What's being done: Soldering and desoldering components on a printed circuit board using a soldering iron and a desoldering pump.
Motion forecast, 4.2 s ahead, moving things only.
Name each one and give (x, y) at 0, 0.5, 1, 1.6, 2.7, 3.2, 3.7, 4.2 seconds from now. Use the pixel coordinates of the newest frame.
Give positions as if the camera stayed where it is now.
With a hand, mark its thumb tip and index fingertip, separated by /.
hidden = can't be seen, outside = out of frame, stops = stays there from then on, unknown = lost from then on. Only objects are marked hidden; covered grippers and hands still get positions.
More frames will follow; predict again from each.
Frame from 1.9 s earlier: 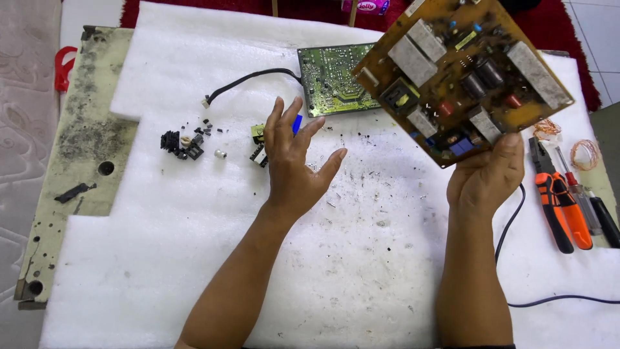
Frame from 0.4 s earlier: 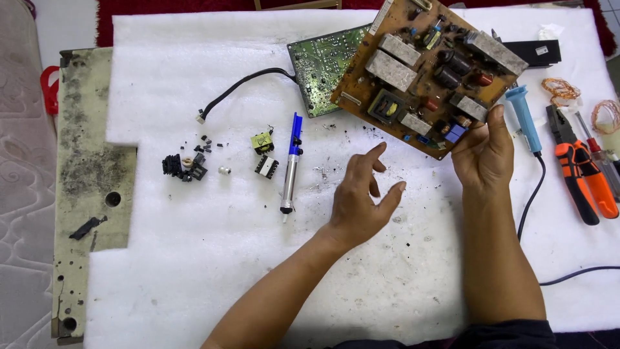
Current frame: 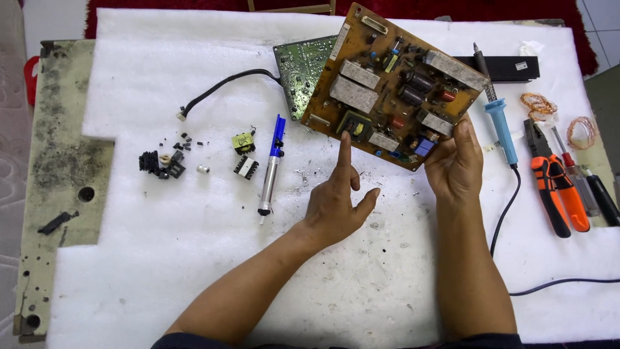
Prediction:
brown and green circuit board with heat sinks: (393, 85) (382, 84) (380, 107) (355, 170) (353, 126) (357, 127) (358, 133) (352, 135)
left hand: (372, 192)/(343, 136) (362, 184)/(335, 128) (320, 144)/(313, 105) (293, 141)/(321, 154) (324, 151)/(322, 138) (332, 156)/(327, 144) (328, 159)/(326, 162) (306, 157)/(315, 158)
right hand: (465, 118)/(455, 99) (449, 115)/(444, 96) (425, 155)/(472, 110) (394, 221)/(444, 174) (478, 250)/(475, 215) unknown

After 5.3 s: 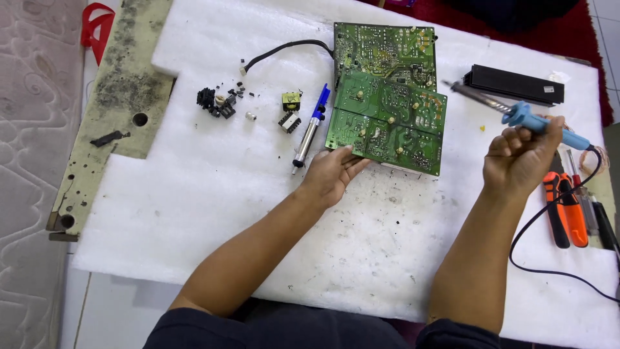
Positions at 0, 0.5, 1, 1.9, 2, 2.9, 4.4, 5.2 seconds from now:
soldering iron with light blue handle: (520, 115) (465, 134) (475, 116) (462, 122) (462, 122) (458, 125) (455, 126) (454, 121)
blue and silver desoldering pump: (312, 127) (312, 127) (316, 124) (325, 54) (319, 69) (313, 84) (320, 89) (311, 78)
left hand: (350, 146)/(353, 150) (338, 165)/(342, 158) (318, 152)/(303, 138) (330, 62)/(335, 46) (323, 80)/(334, 61) (314, 73)/(334, 81) (316, 78)/(341, 88) (296, 53)/(324, 58)
right hand: (561, 120)/(538, 125) (499, 122)/(480, 132) (514, 104)/(490, 113) (497, 107)/(473, 118) (496, 106)/(474, 117) (490, 107)/(467, 118) (487, 107)/(466, 118) (467, 100)/(470, 109)

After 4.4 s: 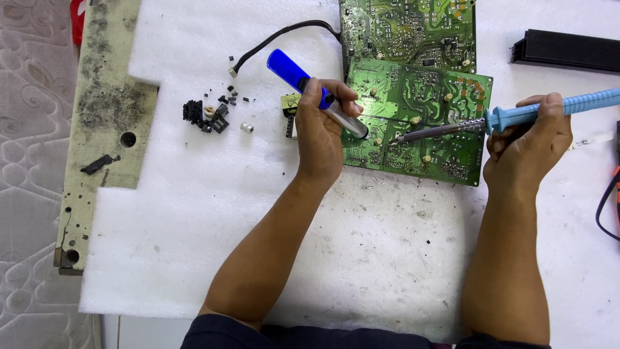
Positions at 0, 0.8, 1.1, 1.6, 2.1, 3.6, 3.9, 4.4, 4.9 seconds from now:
blue and silver desoldering pump: (321, 96) (307, 81) (307, 64) (315, 86) (328, 87) stops
left hand: (313, 85)/(347, 94) (282, 55)/(322, 54) (287, 40)/(326, 33) (304, 69)/(337, 64) (320, 75)/(350, 69) (334, 76)/(362, 72) stops
right hand: (555, 97)/(521, 112) (525, 89)/(529, 102) (528, 99)/(527, 118) (536, 96)/(527, 119) (529, 97)/(529, 123) (526, 95)/(535, 110) (521, 119)/(538, 102) (539, 99)/(534, 108) (539, 98)/(535, 108)

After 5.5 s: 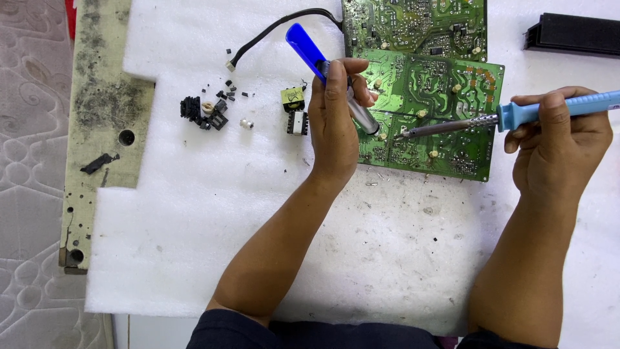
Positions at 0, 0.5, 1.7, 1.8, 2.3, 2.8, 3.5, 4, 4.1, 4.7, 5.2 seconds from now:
soldering iron with light blue handle: (514, 115) (515, 124) (506, 138) (509, 135) (509, 131) (508, 136) (511, 128) (516, 117) stops
blue and silver desoldering pump: (333, 80) (337, 80) (333, 98) (334, 95) (333, 88) (341, 88) (346, 86) (340, 85) (338, 86) (351, 89) (352, 90)
left hand: (334, 70)/(365, 67) (350, 76)/(348, 51) (322, 72)/(355, 111) (323, 70)/(355, 105) (337, 76)/(364, 82) (354, 83)/(372, 77) (366, 82)/(369, 64) (361, 80)/(359, 56) (359, 81)/(360, 57) (375, 85)/(381, 66) (376, 86)/(382, 65)
right hand: (553, 88)/(546, 101) (537, 95)/(551, 109) (532, 119)/(544, 131) (535, 114)/(548, 128) (537, 111)/(548, 122) (532, 120)/(544, 128) (538, 104)/(548, 113) (543, 91)/(549, 108) (544, 91)/(549, 106) (561, 93)/(556, 108) (551, 93)/(547, 106)

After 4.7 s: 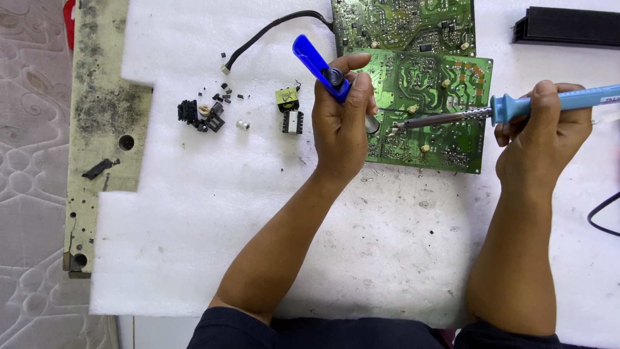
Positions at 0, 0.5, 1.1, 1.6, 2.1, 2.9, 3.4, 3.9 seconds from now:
soldering iron with light blue handle: (508, 109) (503, 109) (500, 104) (502, 108) (505, 109) (504, 109) (502, 112) (497, 124)
blue and silver desoldering pump: (339, 86) (340, 87) (339, 89) (339, 90) (339, 89) (338, 88) (331, 87) (325, 80)
left hand: (361, 81)/(367, 63) (363, 82)/(368, 62) (362, 83)/(368, 65) (360, 86)/(367, 66) (363, 85)/(369, 65) (362, 84)/(368, 64) (352, 82)/(349, 69) (342, 76)/(337, 45)
right hand: (545, 84)/(541, 99) (536, 84)/(533, 97) (520, 81)/(524, 91) (521, 89)/(528, 95) (535, 84)/(535, 95) (533, 83)/(531, 97) (525, 88)/(531, 100) (522, 98)/(533, 112)

